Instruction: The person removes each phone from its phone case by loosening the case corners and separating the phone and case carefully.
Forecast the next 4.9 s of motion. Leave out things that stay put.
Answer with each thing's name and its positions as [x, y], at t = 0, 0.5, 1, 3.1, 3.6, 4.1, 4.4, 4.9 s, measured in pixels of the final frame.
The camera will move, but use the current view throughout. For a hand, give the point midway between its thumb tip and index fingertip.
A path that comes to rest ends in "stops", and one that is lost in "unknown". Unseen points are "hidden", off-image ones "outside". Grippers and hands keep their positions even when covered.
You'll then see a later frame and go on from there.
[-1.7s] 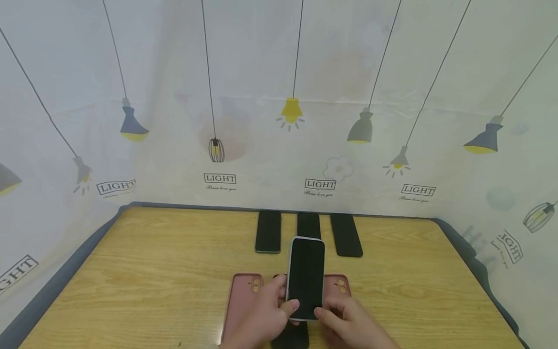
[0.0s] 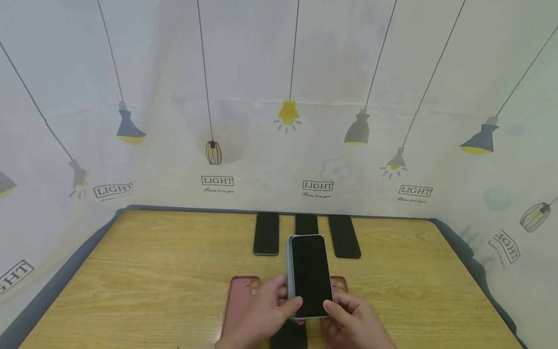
black-screen phone with silver edge: [311, 275] [324, 275] [342, 279] hidden hidden [388, 313] stops
light blue phone case: [306, 277] [305, 278] [308, 275] [336, 260] [345, 257] [349, 255] [350, 254] [359, 251]
left hand: [303, 283] [304, 284] [306, 282] [329, 268] [335, 264] [340, 263] [343, 261] [353, 258]
right hand: [323, 302] [337, 298] [353, 304] unknown

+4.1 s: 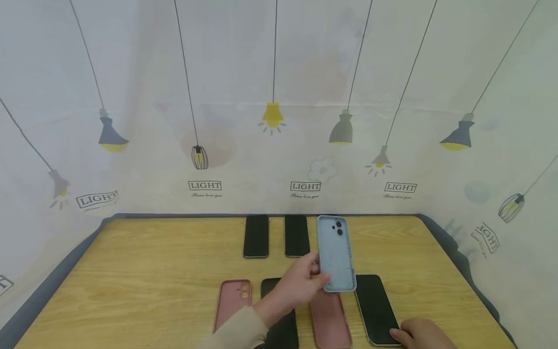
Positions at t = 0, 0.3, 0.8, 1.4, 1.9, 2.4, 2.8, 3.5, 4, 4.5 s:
light blue phone case: [336, 253] [337, 252] [346, 248] [361, 245] [365, 242] [364, 245] [363, 241] [364, 235] stops
left hand: [329, 261] [331, 260] [341, 256] [357, 250] [362, 250] [361, 255] [359, 259] [358, 254] [353, 234] unknown
right hand: [391, 330] [392, 328] [392, 293] [390, 257] [389, 244] [389, 242] [390, 241] [385, 241] [383, 241] unknown

